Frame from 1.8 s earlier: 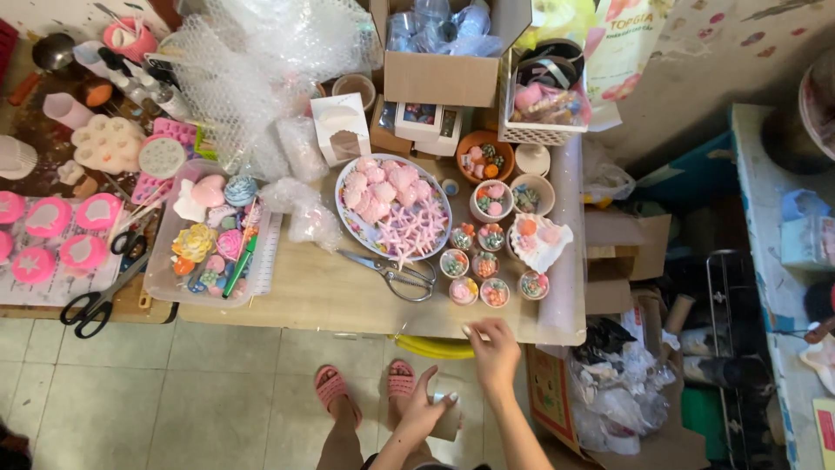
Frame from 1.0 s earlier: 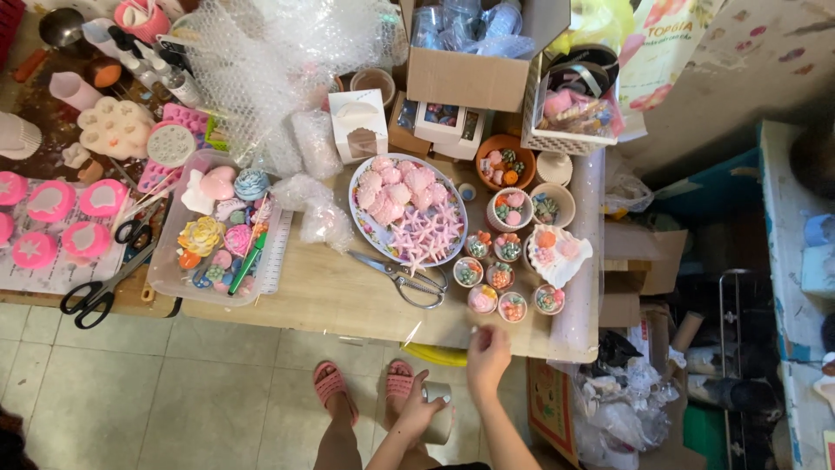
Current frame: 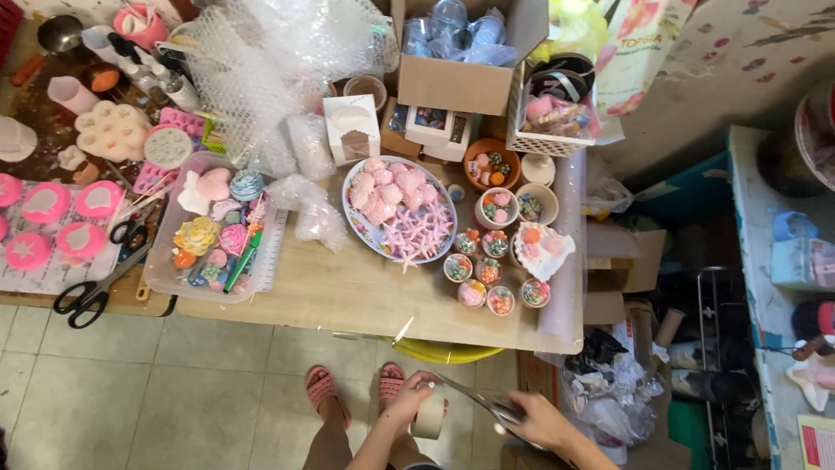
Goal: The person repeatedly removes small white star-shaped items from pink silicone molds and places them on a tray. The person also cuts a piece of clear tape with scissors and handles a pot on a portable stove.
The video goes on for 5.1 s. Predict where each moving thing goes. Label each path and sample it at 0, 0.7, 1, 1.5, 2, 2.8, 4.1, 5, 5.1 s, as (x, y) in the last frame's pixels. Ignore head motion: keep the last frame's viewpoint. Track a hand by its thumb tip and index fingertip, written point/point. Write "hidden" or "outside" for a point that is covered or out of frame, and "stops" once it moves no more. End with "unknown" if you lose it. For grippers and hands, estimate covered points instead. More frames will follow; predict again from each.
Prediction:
roll of clear tape: (429, 414) (431, 411) (426, 411) (362, 416) (315, 411) (238, 425) (351, 293) (342, 266) (306, 259)
silver metal scissors: (489, 406) (485, 395) (479, 394) (439, 341) (386, 278) (394, 288) stops
left hand: (433, 387)/(437, 380) (436, 382)/(440, 378) (432, 382)/(436, 380) (367, 407)/(370, 397) (316, 416)/(306, 390) (269, 432)/(261, 353) (182, 300)/(178, 252) (133, 273)/(140, 245) (124, 268)/(130, 243)
right hand: (502, 424)/(505, 407) (488, 417)/(491, 396) (486, 417)/(492, 400) (446, 363)/(454, 350) (404, 292)/(401, 272) (255, 410)/(241, 408) (336, 308)/(347, 305) (334, 281)/(342, 264) (329, 265)/(333, 249)

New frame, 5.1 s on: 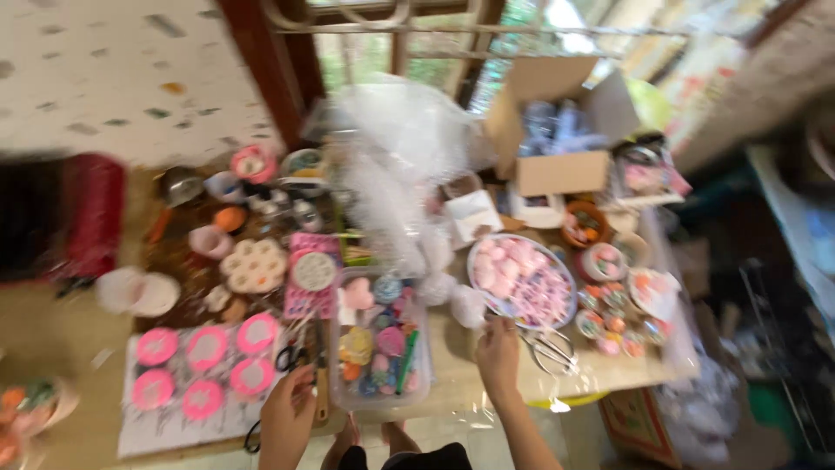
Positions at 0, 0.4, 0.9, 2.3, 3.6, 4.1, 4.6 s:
round pink starfish mold: (157, 346) (157, 346) (133, 361) (89, 433) (102, 413) (59, 436) (145, 400)
small white starfish piece: hidden hidden (157, 356) (149, 415) (162, 395) (99, 420) (227, 358)
left hand: (310, 395)/(307, 369) (192, 416)/(188, 404) (153, 365)/(132, 352) (104, 391)/(145, 374) (133, 368)/(174, 353) (131, 383)/(171, 363) (154, 373)/(181, 356)
right hand: (484, 337)/(484, 322) (372, 355)/(369, 346) (258, 427)/(252, 418) (180, 430)/(185, 397) (175, 397)/(177, 365) (123, 439)/(102, 416) (234, 371)/(235, 364)

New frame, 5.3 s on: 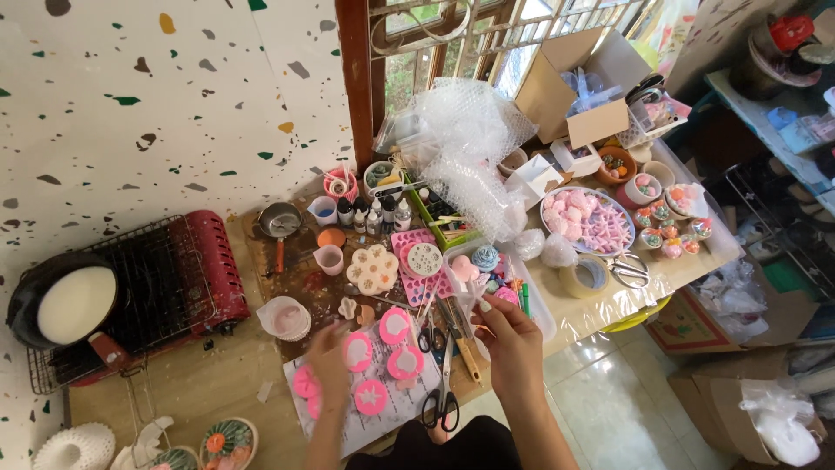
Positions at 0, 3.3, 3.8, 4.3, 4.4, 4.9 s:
left hand: (341, 338)/(339, 327) outside (318, 414)/(304, 409) (327, 414)/(313, 419) (326, 415)/(310, 423) (336, 421)/(325, 417)
right hand: (489, 310)/(483, 299) (596, 289)/(599, 280) (511, 333)/(510, 327) (424, 347)/(419, 337) (414, 354)/(409, 345) (333, 351)/(327, 331)

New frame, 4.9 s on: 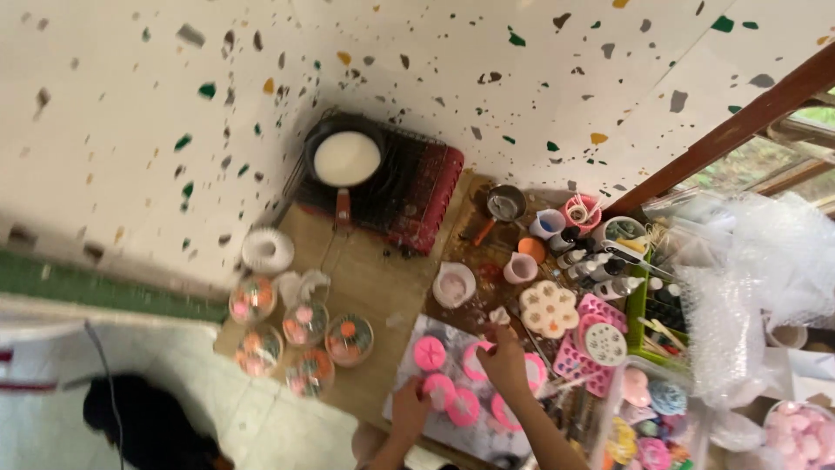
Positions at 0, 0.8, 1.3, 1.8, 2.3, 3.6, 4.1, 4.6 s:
round pink starfish mold: (438, 390) hidden hidden hidden hidden (580, 450) outside outside
small white starfish piece: (440, 393) hidden hidden hidden hidden (575, 453) outside outside
black pot with wooden handle: (346, 154) (353, 156) (367, 158) (367, 157) (364, 167) (428, 237) stops
left hand: (431, 396)/(425, 384) (349, 213)/(359, 218) (339, 218)/(349, 216) (336, 218)/(348, 218) (330, 227)/(340, 226) (553, 440)/(556, 438) outside outside
right hand: (480, 351)/(488, 331) (427, 272)/(416, 272) (429, 265)/(426, 265) (417, 259)/(430, 260) (434, 275)/(423, 274) outside/(600, 451) outside outside

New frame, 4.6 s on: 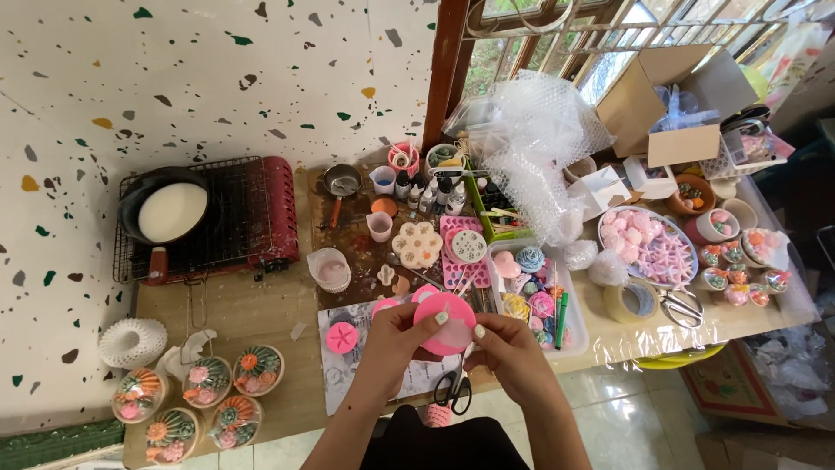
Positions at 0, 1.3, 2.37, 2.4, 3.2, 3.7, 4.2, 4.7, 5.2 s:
round pink starfish mold: (445, 324) (470, 330) (465, 347) (465, 348) (362, 370) stops
small white starfish piece: (451, 333) (469, 337) (453, 352) (453, 352) (474, 305) (449, 318) (427, 327) (364, 321) (340, 295)
left hand: (439, 315)/(445, 315) (458, 344)/(448, 301) (440, 320)/(449, 323) (441, 322)/(450, 323) (354, 362)/(355, 357) (423, 326)/(427, 316) (415, 326)/(416, 319) (357, 322)/(356, 315) (332, 294)/(334, 289)
right hand: (477, 330)/(462, 324) (490, 314)/(481, 312) (481, 367)/(474, 337) (480, 367)/(471, 339) (486, 322)/(474, 317) (451, 335)/(456, 328) (437, 322)/(431, 320) (374, 314)/(373, 317) (352, 294)/(353, 296)

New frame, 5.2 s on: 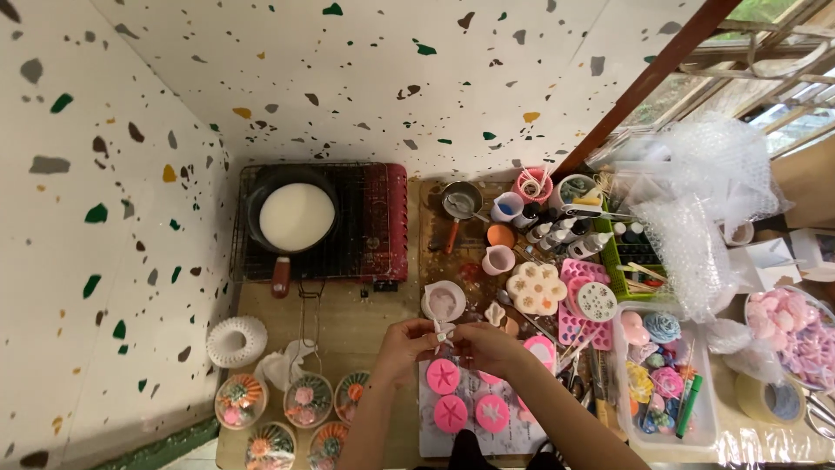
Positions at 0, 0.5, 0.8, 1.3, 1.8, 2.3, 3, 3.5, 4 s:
small white starfish piece: (444, 334) (442, 304) (440, 305) (443, 302) (460, 319) (581, 380) (826, 414) (817, 389) hidden
left hand: (438, 334)/(438, 326) (434, 310)/(434, 302) (437, 307)/(437, 299) (436, 304)/(436, 297) (437, 305)/(452, 306) (571, 381)/(571, 370) (482, 382)/(483, 376) unknown
right hand: (455, 335)/(456, 337) (457, 306)/(453, 296) (454, 302)/(446, 302) (458, 302)/(453, 303) (480, 320)/(471, 311) (597, 390)/(593, 380) outside (832, 399)/(833, 397) (780, 410)/(782, 406)

